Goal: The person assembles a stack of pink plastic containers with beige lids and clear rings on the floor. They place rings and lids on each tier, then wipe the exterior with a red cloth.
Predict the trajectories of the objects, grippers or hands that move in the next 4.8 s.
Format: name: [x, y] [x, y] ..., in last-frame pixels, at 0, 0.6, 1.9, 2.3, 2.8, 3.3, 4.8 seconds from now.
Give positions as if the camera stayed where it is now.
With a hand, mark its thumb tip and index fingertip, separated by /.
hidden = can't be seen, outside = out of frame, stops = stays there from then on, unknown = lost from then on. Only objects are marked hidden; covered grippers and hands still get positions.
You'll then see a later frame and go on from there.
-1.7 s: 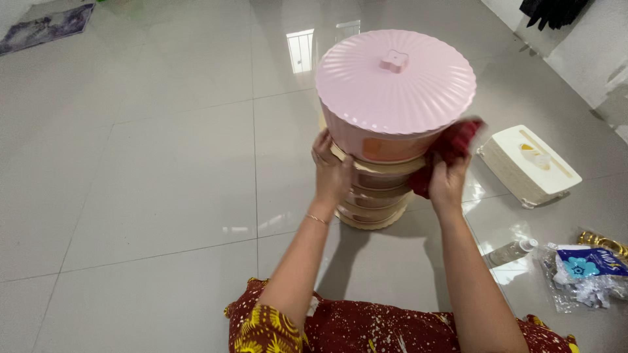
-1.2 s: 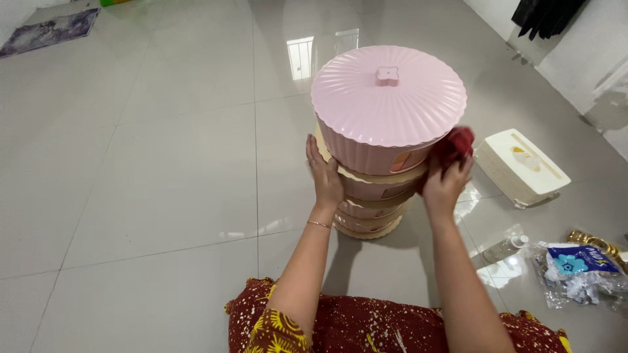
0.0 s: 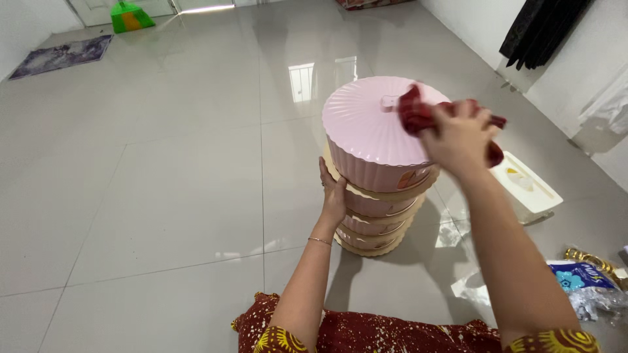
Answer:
stack of pink containers with beige rims: [379, 176] [380, 179] [378, 178] [377, 177] [383, 176] [385, 181] [362, 194]
red cloth: [444, 122] [414, 129] [416, 125] [394, 91] [421, 145] [449, 121] [449, 199]
left hand: [341, 178]/[321, 159] [377, 172]/[337, 121] [382, 166]/[338, 135] [378, 168]/[338, 139] [374, 170]/[337, 141] [381, 165]/[341, 140] [360, 143]/[336, 116]
right hand: [427, 137]/[426, 110] [388, 169]/[387, 140] [381, 139]/[386, 121] [369, 88]/[368, 78] [390, 168]/[390, 152] [439, 119]/[445, 110] [445, 184]/[457, 176]

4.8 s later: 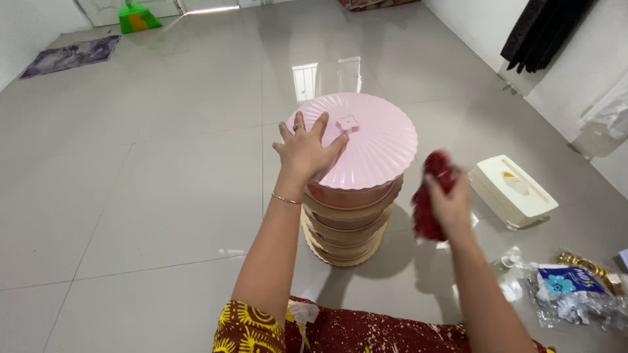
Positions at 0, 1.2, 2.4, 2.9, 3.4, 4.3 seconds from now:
stack of pink containers with beige rims: [348, 188] [350, 183] [348, 187] [348, 188] [344, 191] [330, 177]
red cloth: [433, 194] [409, 118] [417, 184] [374, 216] [401, 192] [384, 177]
left hand: [345, 140]/[324, 114] [347, 137]/[326, 112] [346, 137]/[323, 113] [345, 137]/[323, 113] [340, 136]/[318, 114] [295, 174]/[276, 156]
right hand: [428, 179]/[442, 172] [394, 111]/[393, 103] [411, 191]/[414, 181] [355, 233]/[360, 225] [401, 195]/[407, 176] [390, 158]/[392, 151]

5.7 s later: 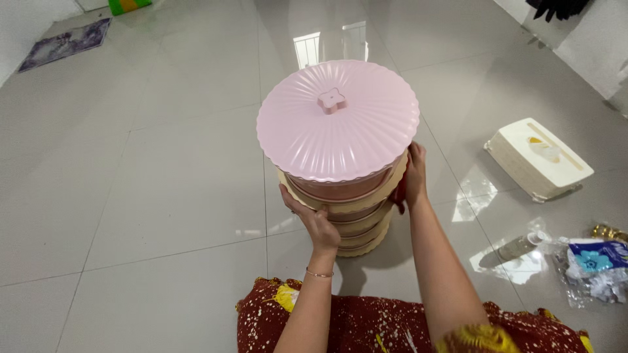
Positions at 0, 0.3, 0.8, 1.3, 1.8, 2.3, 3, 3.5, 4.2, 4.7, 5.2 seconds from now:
red cloth: [400, 190] [376, 224] [390, 204] [378, 226] [400, 185] [396, 200] [361, 208] [408, 163] [403, 196] [404, 190] [384, 218]
left hand: [315, 210]/[282, 185] [303, 206]/[273, 179] [288, 183]/[274, 154] [291, 191]/[278, 170] [295, 190]/[278, 168] [297, 188]/[279, 169] [307, 180]/[283, 167] [309, 185]/[281, 168] [312, 175]/[308, 148] [340, 169]/[336, 146] [337, 168]/[333, 144]
right hand: [407, 145]/[405, 137] [378, 230]/[379, 217] [393, 203]/[397, 192] [381, 225]/[390, 209] [393, 191]/[402, 176] [399, 164]/[402, 154] [343, 223]/[346, 207] [410, 120]/[410, 114] [413, 192]/[419, 170] [416, 136]/[405, 126] [388, 213]/[400, 196]

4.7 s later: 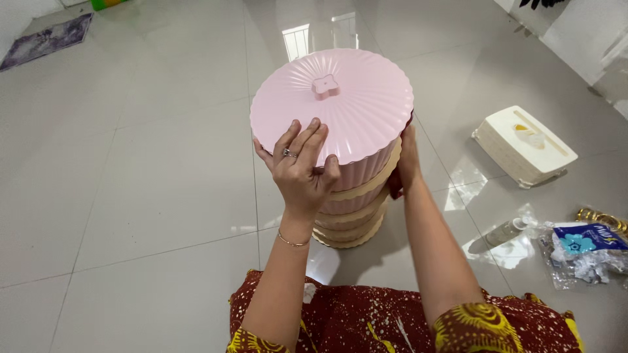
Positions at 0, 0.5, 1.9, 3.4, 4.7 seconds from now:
red cloth: [396, 178] [376, 201] [381, 199] [413, 231] [432, 241]
left hand: [331, 154]/[327, 131] [329, 153]/[324, 129] [324, 180]/[280, 168] [400, 252]/[367, 222] [358, 172]/[334, 114]
right hand: [408, 124]/[398, 115] [381, 200]/[393, 184] [387, 182]/[392, 170] [425, 225]/[424, 212] [427, 235]/[429, 222]

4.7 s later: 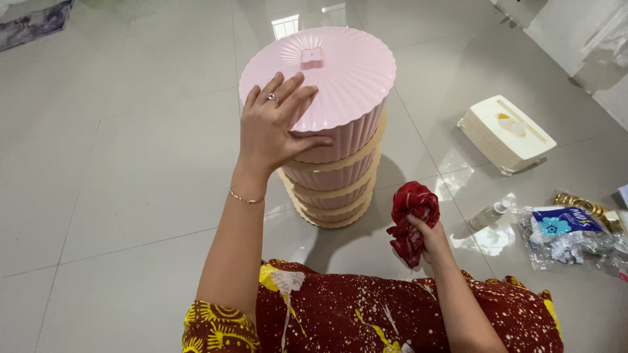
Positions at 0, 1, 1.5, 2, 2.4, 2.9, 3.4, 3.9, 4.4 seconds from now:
stack of pink containers with beige rims: [324, 139] [318, 121] [320, 119] [316, 120] [321, 121] [326, 122] [314, 126] [307, 123] [319, 118]
red cloth: [412, 218] [339, 152] [384, 189] stops
left hand: [339, 147]/[314, 89] [309, 69]/[281, 36] [312, 66]/[285, 35] [304, 65]/[278, 36] [310, 67]/[284, 38] [319, 77]/[291, 40] [298, 93]/[278, 51] [282, 85]/[266, 43] [275, 110]/[232, 76]
right hand: [412, 218]/[413, 207] [359, 184]/[363, 162] [368, 147]/[390, 117] [309, 154]/[345, 110] [316, 159]/[349, 113] [322, 162]/[353, 121] [317, 162]/[372, 108] [306, 156]/[338, 113] [337, 143]/[365, 95]

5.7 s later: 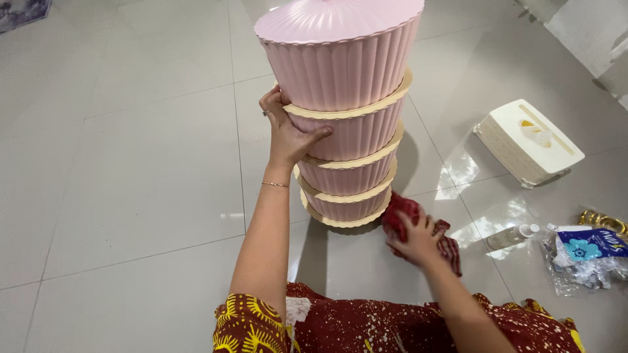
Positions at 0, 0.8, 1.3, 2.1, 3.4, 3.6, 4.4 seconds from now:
stack of pink containers with beige rims: [343, 114] [348, 114] [339, 111] [337, 108] [328, 125] stops
red cloth: [416, 227] [352, 172] [367, 191] [391, 186] [370, 179] [344, 192] [396, 118]
left hand: [335, 131]/[289, 93] [346, 132]/[294, 97] [332, 128]/[278, 90] [323, 122]/[275, 87] [286, 155]/[267, 105] [263, 139]/[242, 108] [278, 140]/[262, 126]
right hand: [399, 234]/[415, 209] [340, 198]/[353, 184] [356, 212]/[365, 196] [391, 194]/[409, 179] [355, 183]/[374, 170] [339, 198]/[349, 179] [393, 94]/[397, 78]

